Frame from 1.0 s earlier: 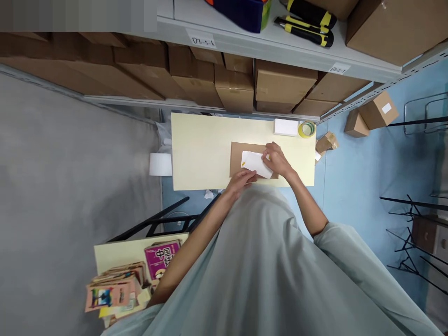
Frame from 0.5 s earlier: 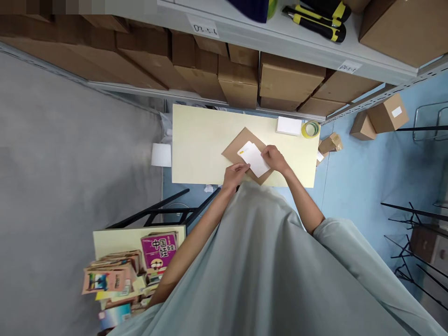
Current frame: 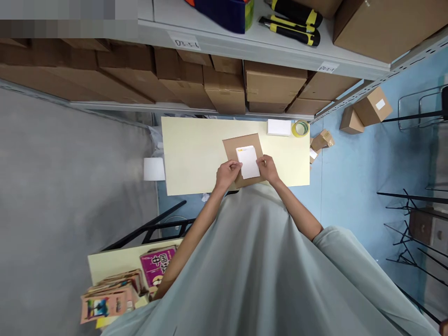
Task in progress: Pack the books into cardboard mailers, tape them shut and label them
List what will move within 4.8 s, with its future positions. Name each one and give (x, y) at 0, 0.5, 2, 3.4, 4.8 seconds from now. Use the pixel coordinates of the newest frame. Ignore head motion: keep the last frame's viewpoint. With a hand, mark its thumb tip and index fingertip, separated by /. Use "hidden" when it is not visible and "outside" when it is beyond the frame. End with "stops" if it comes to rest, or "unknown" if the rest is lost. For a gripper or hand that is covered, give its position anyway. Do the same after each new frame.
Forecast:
left hand: (240, 164)/(241, 167) (239, 162)/(240, 164) (241, 161)/(239, 165) (236, 151)/(231, 162) (243, 173)/(234, 162)
right hand: (258, 161)/(255, 164) (258, 159)/(254, 161) (255, 161)/(257, 160) (251, 145)/(254, 150) (257, 174)/(255, 156)

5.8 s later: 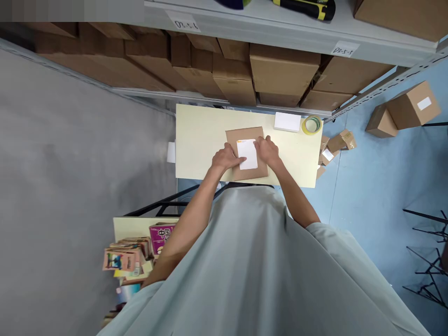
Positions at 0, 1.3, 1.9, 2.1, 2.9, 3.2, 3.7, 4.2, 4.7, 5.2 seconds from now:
white shipping label: (247, 154) (247, 155) (240, 137) (237, 131) hidden hidden hidden hidden hidden hidden
taped brown cardboard box: (247, 154) (247, 154) (240, 144) (234, 150) (238, 152) (243, 154) (261, 156) (239, 155) (248, 154) (267, 154)
left hand: (244, 160)/(233, 152) (228, 147)/(227, 160) (217, 161)/(224, 157) (212, 153)/(215, 147) (218, 153)/(219, 150) (214, 152)/(218, 151) (237, 156)/(237, 153) (225, 150)/(228, 142) (219, 152)/(226, 143) (241, 156)/(245, 151)
right hand: (255, 141)/(256, 145) (264, 157)/(267, 157) (254, 169)/(260, 157) (253, 153)/(256, 148) (256, 153)/(262, 147) (261, 156)/(267, 149) (287, 154)/(293, 150) (253, 157)/(262, 153) (274, 155)/(280, 150) (288, 162)/(295, 153)

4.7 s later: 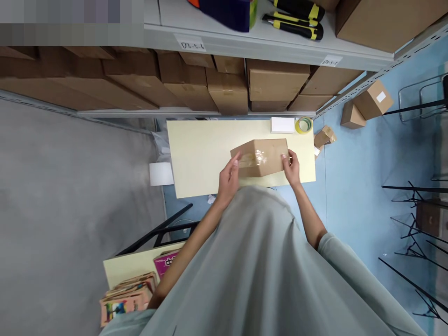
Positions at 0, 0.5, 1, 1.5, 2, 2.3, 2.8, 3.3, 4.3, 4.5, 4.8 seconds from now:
taped brown cardboard box: (260, 158) (274, 156) (249, 155) (250, 154) (250, 154) (250, 154) (250, 154) (250, 155) (248, 158) stops
left hand: (236, 160)/(237, 151) (252, 162)/(251, 156) (238, 168)/(229, 152) (251, 171)/(250, 154) (243, 169)/(237, 152) (252, 173)/(249, 155) (246, 167)/(241, 149) (234, 171)/(226, 158) (233, 175)/(226, 165) (225, 163)/(223, 162) (226, 157)/(223, 158)
right hand: (283, 155)/(284, 150) (294, 159)/(296, 151) (267, 160)/(271, 146) (255, 168)/(256, 151) (262, 166)/(266, 150) (254, 171)/(252, 155) (258, 165)/(260, 149) (273, 162)/(272, 153) (266, 170)/(269, 164) (267, 158)/(273, 166) (266, 152)/(270, 163)

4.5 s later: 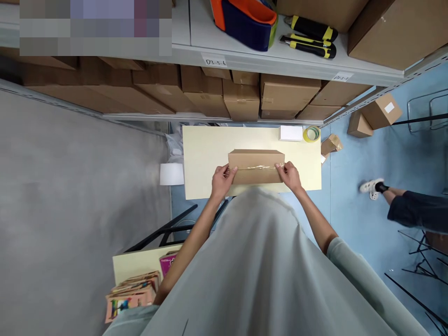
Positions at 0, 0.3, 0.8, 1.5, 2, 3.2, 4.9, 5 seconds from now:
white shipping label: hidden hidden hidden hidden hidden (255, 170) (367, 157) hidden
taped brown cardboard box: (256, 166) (256, 165) (255, 166) (255, 166) (256, 165) (256, 170) (327, 160) (326, 155)
left hand: (236, 169)/(233, 166) (236, 162)/(234, 163) (258, 185)/(258, 167) (247, 176)/(239, 157) (240, 180)/(234, 170) (245, 187)/(235, 167) (360, 148)/(355, 146) (363, 142)/(359, 140)
right hand: (276, 165)/(281, 173) (275, 159)/(278, 169) (259, 182)/(257, 167) (269, 173)/(270, 158) (272, 177)/(277, 164) (269, 179)/(281, 167) (367, 176)/(359, 171) (364, 170)/(356, 167)

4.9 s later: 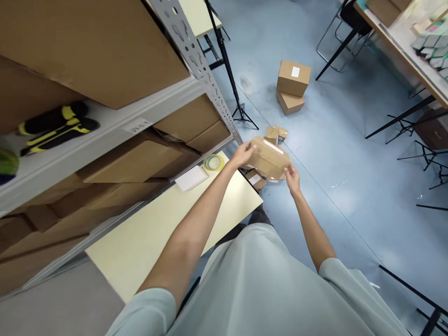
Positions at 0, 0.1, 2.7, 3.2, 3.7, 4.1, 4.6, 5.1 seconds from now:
taped brown cardboard box: (267, 159) (263, 155) hidden (297, 147) stops
magenta children's book: hidden hidden outside outside outside (102, 301) (79, 310) (59, 327)
left hand: (256, 146)/(255, 144) (251, 140)/(251, 138) outside outside outside outside/(102, 316) outside/(83, 312) outside/(63, 329)
right hand: (283, 166)/(282, 161) (278, 161)/(278, 158) outside outside outside/(120, 307) (117, 291)/(139, 272) (76, 317)/(109, 285) outside/(81, 301)

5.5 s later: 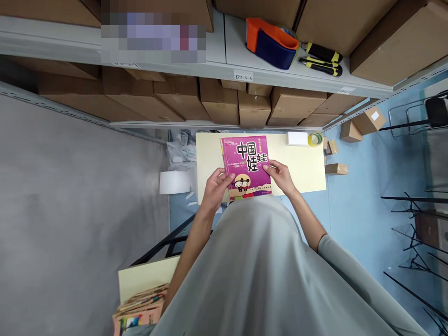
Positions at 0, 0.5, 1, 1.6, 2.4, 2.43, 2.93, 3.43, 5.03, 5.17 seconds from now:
magenta children's book: (247, 167) (252, 159) (260, 170) (260, 173) (259, 171) (259, 171) (258, 166) (260, 176) (281, 173) (273, 174)
left hand: (235, 173)/(231, 174) (255, 175)/(249, 171) (245, 173)/(246, 171) (253, 181)/(250, 175) (253, 180)/(250, 173) (253, 180)/(249, 173) (265, 184)/(262, 175) (248, 182)/(247, 176) (278, 190)/(279, 178) (272, 185)/(270, 173)
right hand: (263, 165)/(259, 162) (246, 173)/(251, 162) (271, 167)/(266, 166) (271, 169)/(266, 166) (262, 177)/(267, 167) (262, 176)/(268, 166) (256, 173)/(255, 166) (275, 175)/(267, 172) unknown

